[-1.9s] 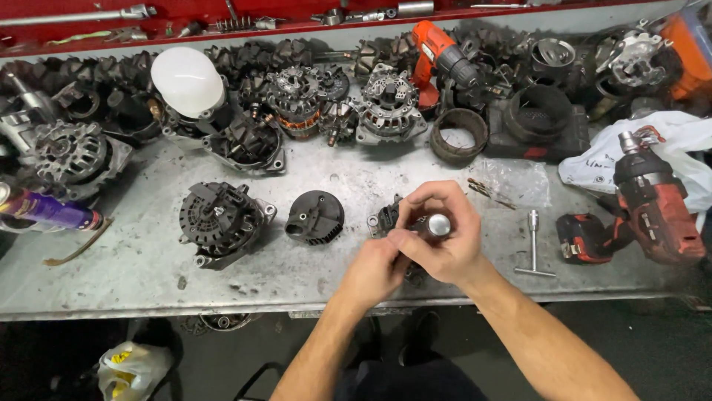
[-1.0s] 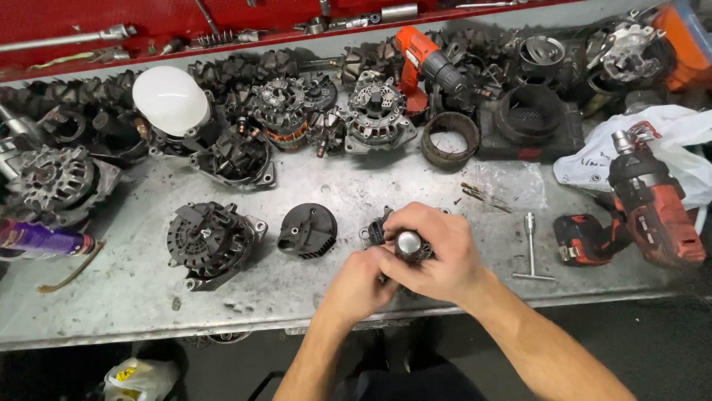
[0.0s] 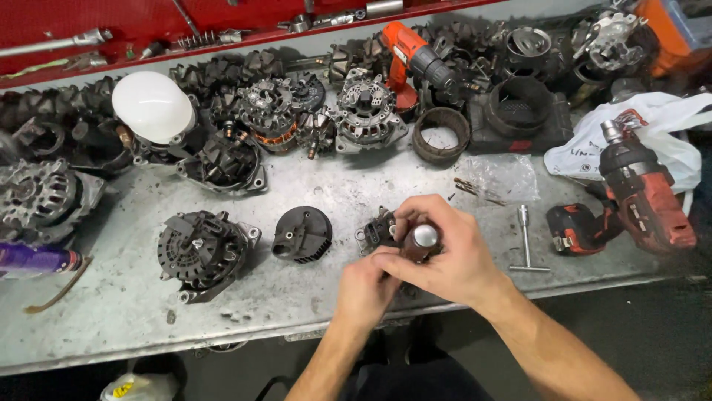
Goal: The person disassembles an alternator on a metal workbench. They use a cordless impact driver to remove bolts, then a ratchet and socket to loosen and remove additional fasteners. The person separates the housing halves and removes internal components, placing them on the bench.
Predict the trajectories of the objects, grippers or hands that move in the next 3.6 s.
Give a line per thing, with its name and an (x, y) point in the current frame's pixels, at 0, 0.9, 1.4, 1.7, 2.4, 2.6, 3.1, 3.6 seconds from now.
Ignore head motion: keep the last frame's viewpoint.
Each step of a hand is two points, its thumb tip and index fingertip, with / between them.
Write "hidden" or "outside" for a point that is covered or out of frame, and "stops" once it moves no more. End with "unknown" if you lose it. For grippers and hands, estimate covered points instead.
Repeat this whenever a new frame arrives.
brown-handled screwdriver with metal cap: (418, 242) (458, 232) (519, 242) (521, 256) (559, 327) (555, 327) (470, 301) (487, 244)
left hand: (402, 275)/(404, 266) (392, 282)/(392, 271) (388, 280)/(398, 268) (392, 276)/(398, 269) (383, 265)/(391, 261) (384, 252)/(390, 244) (436, 303)/(436, 293) (469, 354)/(470, 341)
right hand: (377, 256)/(394, 221) (424, 244)/(439, 217) (490, 246)/(510, 227) (494, 255)/(512, 241) (539, 313)/(553, 306) (537, 315)/(553, 309) (452, 311)/(453, 299) (474, 253)/(477, 247)

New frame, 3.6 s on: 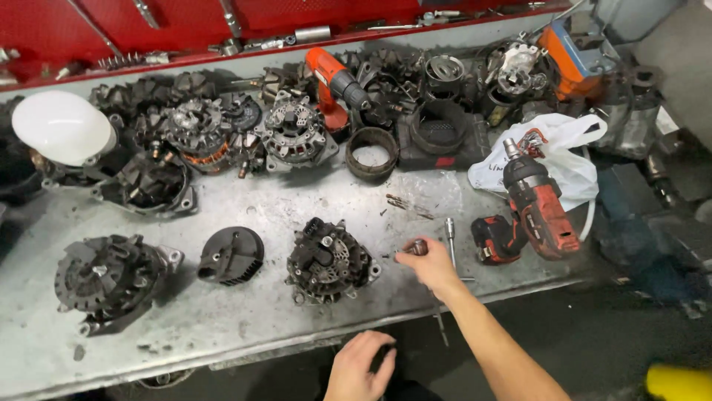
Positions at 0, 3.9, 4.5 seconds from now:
right hand: (401, 258)/(404, 253) (406, 269)/(411, 261) (421, 323)/(427, 306)

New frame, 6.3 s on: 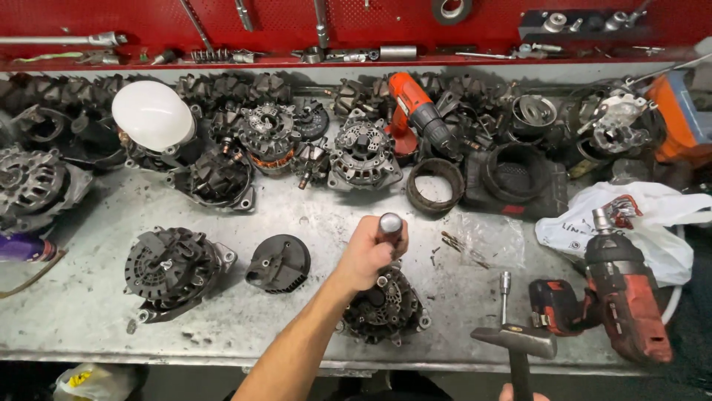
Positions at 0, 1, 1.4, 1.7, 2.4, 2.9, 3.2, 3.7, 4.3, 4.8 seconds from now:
brown-handled screwdriver with metal cap: (388, 234) (379, 255) (381, 252) (393, 259) (392, 250) (397, 251) (398, 250) (394, 255) (405, 259) (407, 245)
hammer with dark handle: (517, 359) (530, 266) (580, 233) (658, 167) (470, 252) (495, 238) (573, 217) (485, 294) (466, 304) (466, 304)
left hand: (403, 252)/(398, 254) (405, 245)/(378, 274) (406, 244)/(385, 271) (414, 254)/(391, 274) (415, 244)/(399, 268) (420, 248)/(405, 268) (420, 247)/(404, 267) (418, 248)/(397, 273) (432, 254)/(405, 277) (427, 316)/(369, 250)
right hand: (521, 380)/(491, 400) (534, 311)/(521, 305) (552, 275)/(547, 286) (578, 274)/(583, 287) (495, 295)/(543, 346) (515, 285)/(558, 339) (517, 270)/(556, 311) (496, 320)/(521, 326) (466, 264)/(473, 238) (430, 210)/(412, 235)

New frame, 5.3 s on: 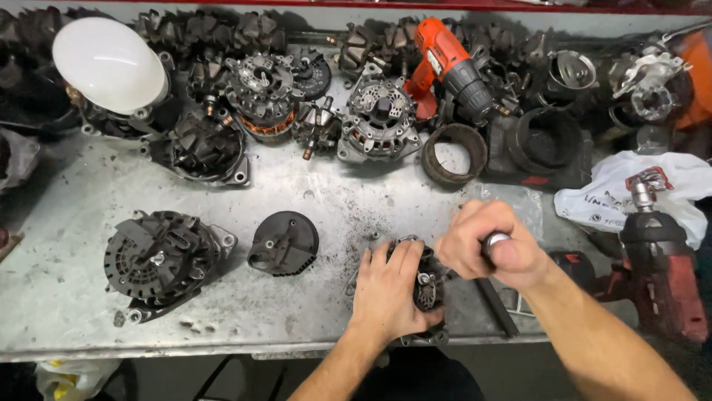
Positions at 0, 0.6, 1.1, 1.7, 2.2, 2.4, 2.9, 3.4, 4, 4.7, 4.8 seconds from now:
brown-handled screwdriver with metal cap: (481, 251) (497, 271) (483, 260) (486, 334) (487, 338) (481, 340) (474, 351) (477, 350) (486, 346) (462, 365) (468, 352)
left hand: (437, 309)/(420, 242) (440, 287)/(417, 243) (441, 285)/(418, 242) (441, 333)/(476, 318) (459, 349)/(453, 326) (447, 346)/(458, 335) (445, 355)/(460, 340) (449, 364)/(452, 348) (441, 347)/(464, 341) (443, 358)/(458, 347) (437, 356)/(461, 342)
right hand: (498, 253)/(493, 273) (526, 258)/(491, 278) (494, 262)/(493, 285) outside/(536, 391) (493, 395)/(527, 344) outside/(498, 376) outside/(526, 376) outside/(512, 351) (515, 336)/(498, 354) outside/(464, 374) outside/(470, 354)

